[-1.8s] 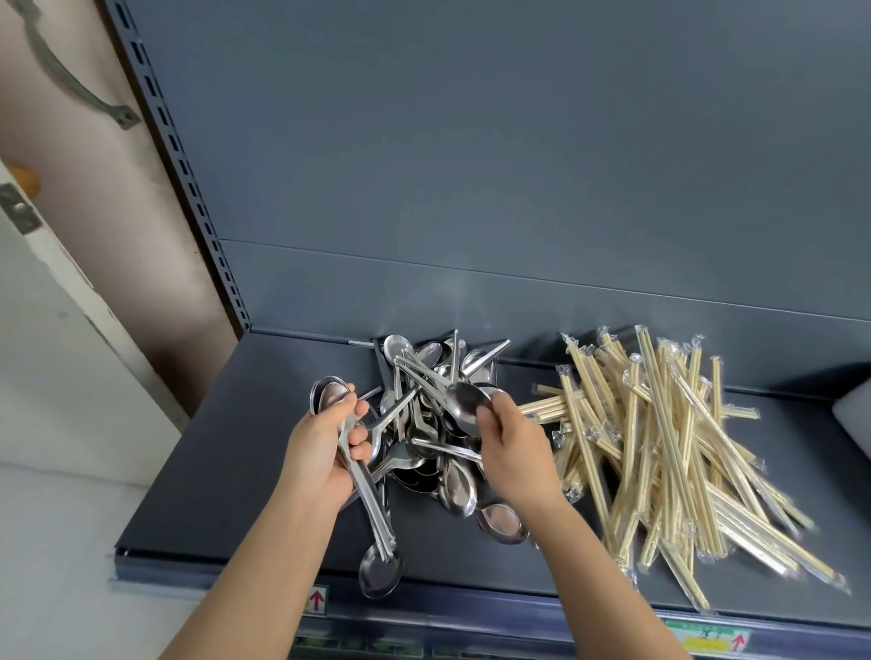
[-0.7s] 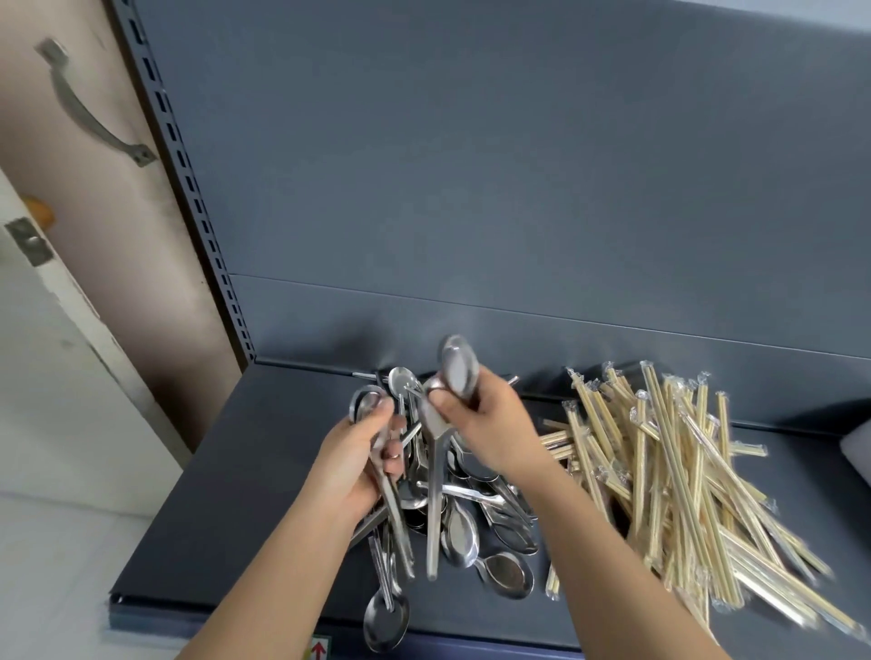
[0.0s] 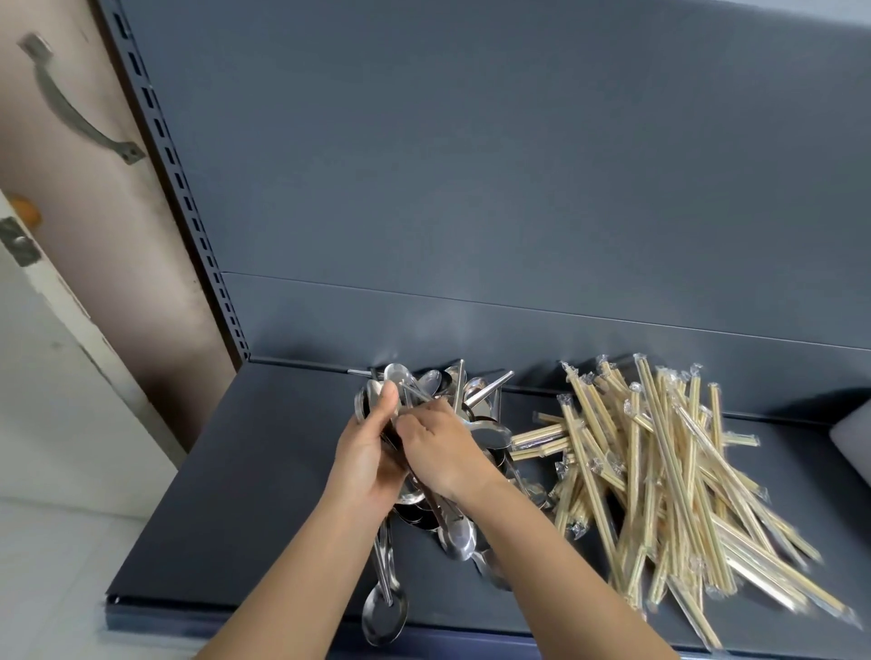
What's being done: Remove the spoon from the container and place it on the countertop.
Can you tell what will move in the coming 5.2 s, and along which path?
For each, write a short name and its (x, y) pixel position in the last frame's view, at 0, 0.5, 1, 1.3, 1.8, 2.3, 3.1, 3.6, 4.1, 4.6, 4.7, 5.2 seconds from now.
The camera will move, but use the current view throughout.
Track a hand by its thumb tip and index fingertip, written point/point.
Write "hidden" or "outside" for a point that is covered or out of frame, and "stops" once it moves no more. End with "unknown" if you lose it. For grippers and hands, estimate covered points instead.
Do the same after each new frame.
first bunch of metal spoons: (382, 446) (289, 442) (277, 451) (290, 457) (343, 473) (288, 462) (264, 473) (243, 482) (254, 475) (288, 457) (290, 459) (312, 479)
metal spoon: hidden hidden (423, 429) (386, 398) (374, 416) (318, 431) hidden hidden hidden hidden hidden hidden
pair of metal spoons: hidden hidden hidden hidden hidden hidden (347, 452) (326, 489) (323, 370) (297, 423) (294, 426) hidden
left hand: (403, 382)/(418, 391) (293, 398)/(295, 397) (278, 404)/(285, 404) (299, 409)/(299, 407) (352, 446)/(351, 412) (281, 406)/(297, 409) (263, 410)/(267, 411) (239, 417)/(245, 418) (256, 415)/(253, 411) (280, 411)/(289, 402) (273, 397)/(296, 402) (298, 427)/(303, 428)
right hand: (404, 416)/(392, 446) (390, 493)/(374, 476) (400, 470)/(393, 462) (387, 410)/(382, 416) (347, 418)/(363, 434) (380, 451)/(358, 447) (338, 470)/(364, 445) (338, 479)/(324, 466) (318, 380)/(323, 387) (303, 443)/(304, 419) (315, 446)/(299, 400) (353, 426)/(343, 434)

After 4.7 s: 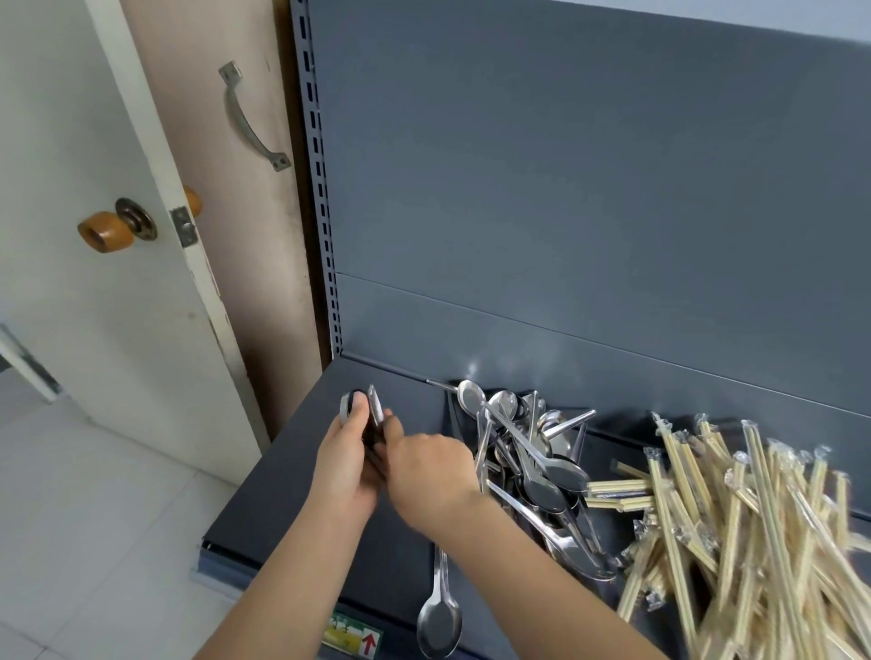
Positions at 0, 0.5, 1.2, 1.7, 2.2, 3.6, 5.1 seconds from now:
first bunch of metal spoons: (372, 455) (388, 478) (375, 497) (368, 496) (362, 493) (352, 483) (338, 468)
pair of metal spoons: hidden hidden (468, 486) (452, 490) (444, 512) (409, 433) hidden
left hand: (366, 394)/(384, 402) (382, 426)/(388, 428) (378, 431)/(388, 444) (371, 432)/(378, 442) (365, 432)/(373, 440) (356, 426)/(363, 431) (335, 421)/(338, 413)
right hand: (395, 448)/(388, 401) (434, 436)/(423, 441) (455, 484)/(438, 470) (444, 475)/(427, 474) (432, 507)/(416, 496) (411, 440)/(418, 437) (404, 582)/(410, 544)

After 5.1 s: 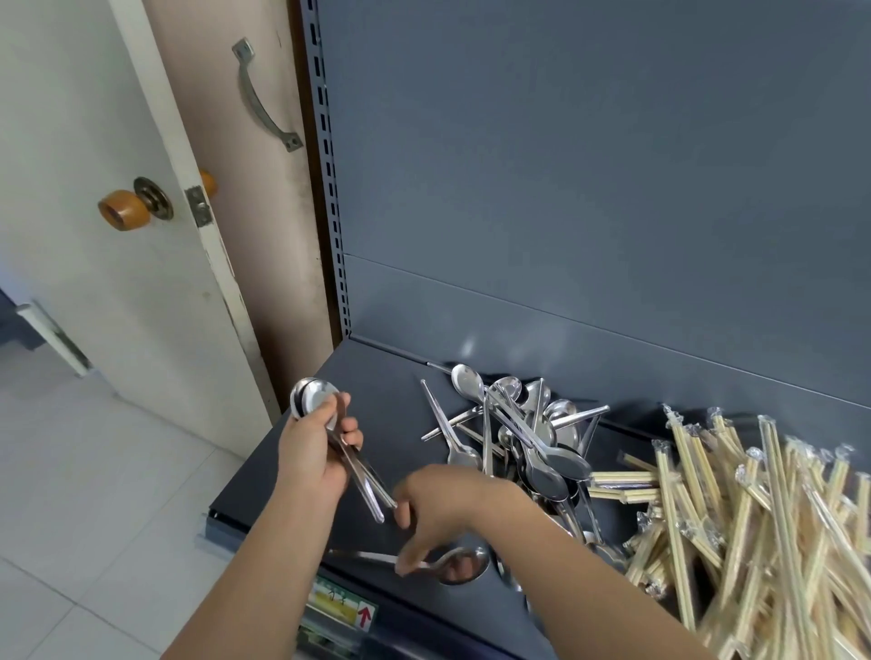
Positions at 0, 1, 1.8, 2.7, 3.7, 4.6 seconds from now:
first bunch of metal spoons: (340, 446) (357, 464) (388, 458) (417, 471) (419, 463) (408, 459)
pair of metal spoons: (453, 438) (437, 443) (435, 381) hidden hidden hidden
few nested metal spoons: (538, 446) (538, 446) (538, 446) (535, 446) (519, 429) (518, 433)
left hand: (339, 400)/(342, 393) (358, 416)/(360, 409) (374, 382)/(394, 398) (435, 425)/(428, 420) (434, 419)/(428, 415) (422, 416)/(417, 410)
right hand: (400, 559)/(408, 523) (446, 436)/(446, 424) (432, 381)/(439, 383) (535, 451)/(543, 433) (505, 432)/(522, 431) (517, 429)/(529, 428)

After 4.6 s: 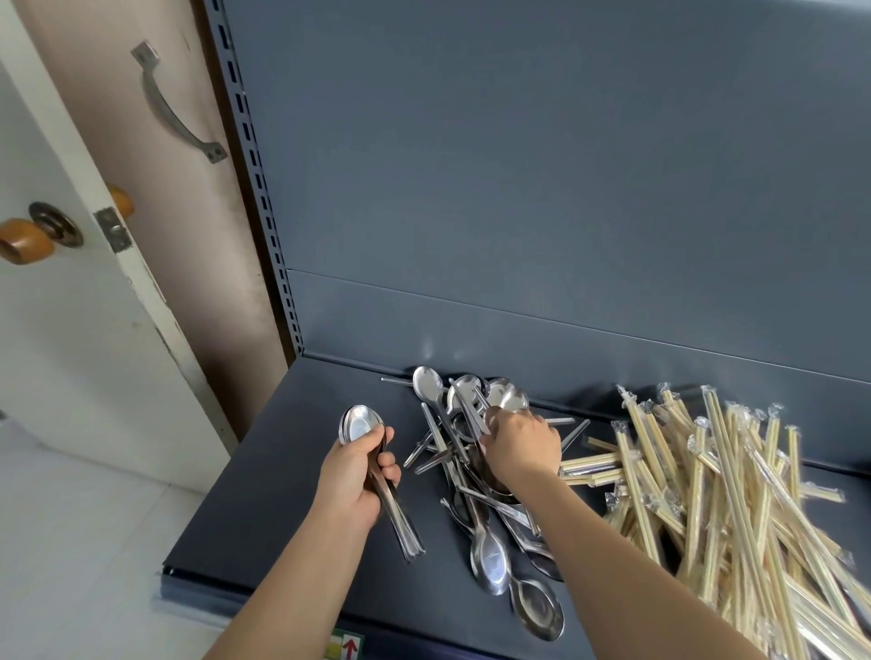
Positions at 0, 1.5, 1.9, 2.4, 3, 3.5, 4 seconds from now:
first bunch of metal spoons: (378, 476) (417, 487) (409, 484) (409, 470) (339, 440) (352, 446) (334, 438)
few nested metal spoons: (486, 433) (420, 398) (437, 375) (421, 431) hidden hidden hidden
left hand: (388, 429)/(382, 423) (398, 392)/(445, 407) (412, 422)/(416, 420) (398, 411)/(406, 404) (331, 380)/(329, 385) (353, 416)/(360, 405) (337, 438)/(329, 432)
right hand: (484, 429)/(495, 425) (412, 405)/(418, 413) (422, 379)/(434, 392) (395, 417)/(417, 422) (393, 467)/(351, 447) (354, 476)/(352, 484) (388, 412)/(398, 435)

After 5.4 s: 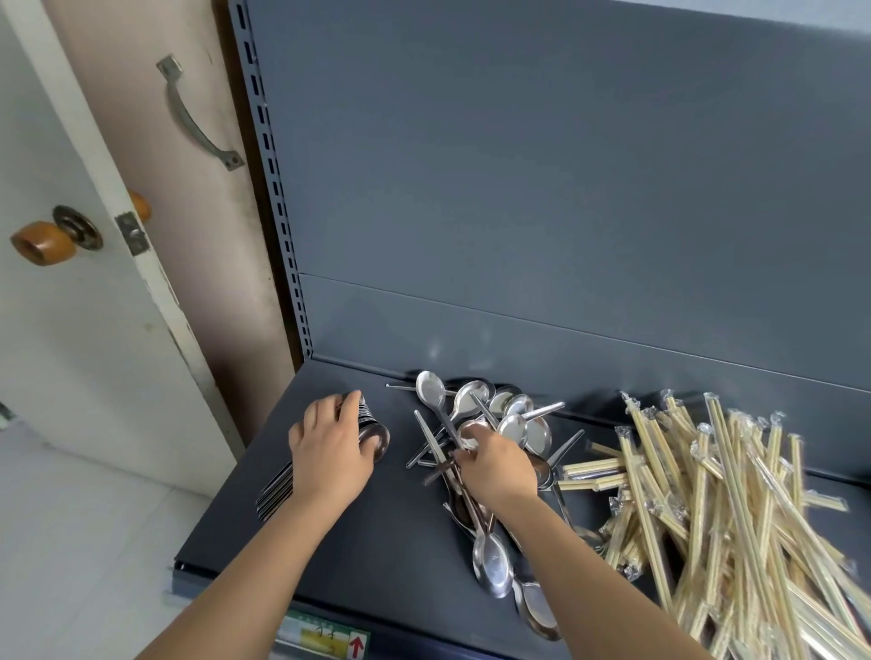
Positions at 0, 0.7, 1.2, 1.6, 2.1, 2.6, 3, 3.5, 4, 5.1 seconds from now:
first bunch of metal spoons: (308, 465) (330, 463) stops
second bunch of metal spoons: hidden (446, 387) (454, 454) (474, 452) (470, 443) (458, 456) (460, 458) (493, 426) (503, 436) (354, 467)
metal spoon: hidden hidden hidden (541, 459) (545, 441) (488, 443) (486, 439) (511, 403) hidden hidden
left hand: (371, 436)/(354, 394) (435, 371)/(381, 351) (459, 408)/(465, 397) (489, 421)/(488, 396) (477, 418)/(480, 391) (473, 425)/(479, 406) (463, 424)/(484, 420) (501, 375)/(497, 385) (509, 352)/(503, 317) (367, 396)/(375, 398)
right hand: (465, 446)/(463, 431) (479, 432)/(479, 428) (520, 457)/(531, 441) (538, 441)/(538, 441) (529, 410)/(534, 412) (502, 420)/(493, 403) (488, 421)/(491, 420) (511, 365)/(515, 382) (507, 373)/(510, 386) (423, 514)/(431, 492)

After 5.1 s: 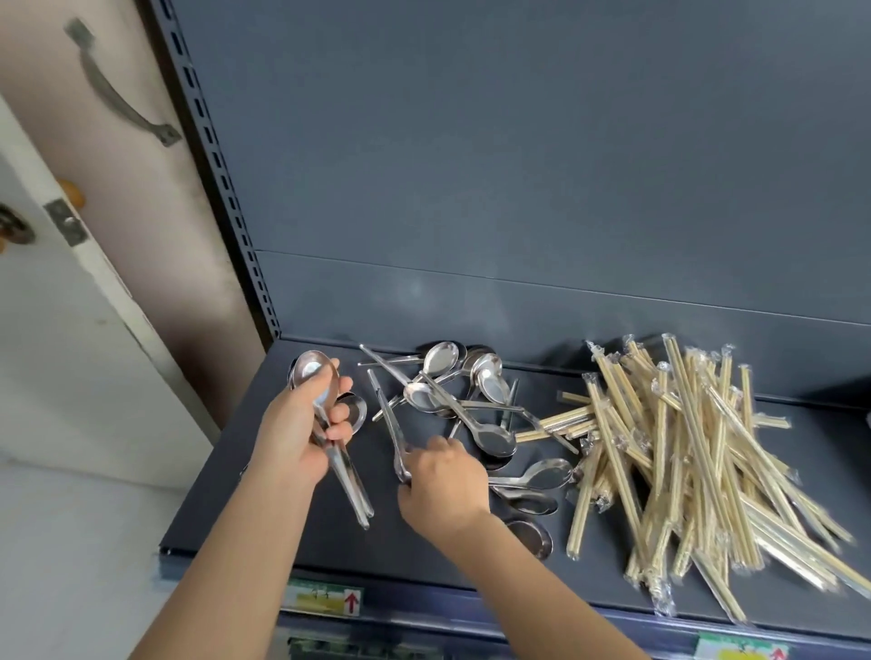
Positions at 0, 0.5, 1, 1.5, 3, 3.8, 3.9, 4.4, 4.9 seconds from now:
second bunch of metal spoons: (331, 435) (333, 429) (313, 439) (309, 443) (396, 449) (383, 451) stops
metal spoon: (470, 422) (468, 419) (459, 410) (403, 428) (397, 428) hidden hidden hidden hidden
metal spoon: hidden hidden hidden hidden (472, 426) (474, 446) (473, 449) (404, 378) (390, 430)
left hand: (337, 366)/(345, 367) (343, 363)/(351, 362) (318, 372)/(327, 370) (313, 374)/(321, 372) (426, 381)/(428, 394) (399, 389)/(400, 391) (396, 388)/(397, 389) (371, 355)/(399, 385) (384, 352)/(410, 382)
right hand: (405, 474)/(411, 454) (435, 473)/(424, 452) (473, 409)/(452, 397) (442, 391)/(419, 360) (406, 365)/(419, 372) (469, 460)/(489, 447) (470, 456)/(484, 446) (404, 391)/(405, 393) (394, 388)/(381, 335)

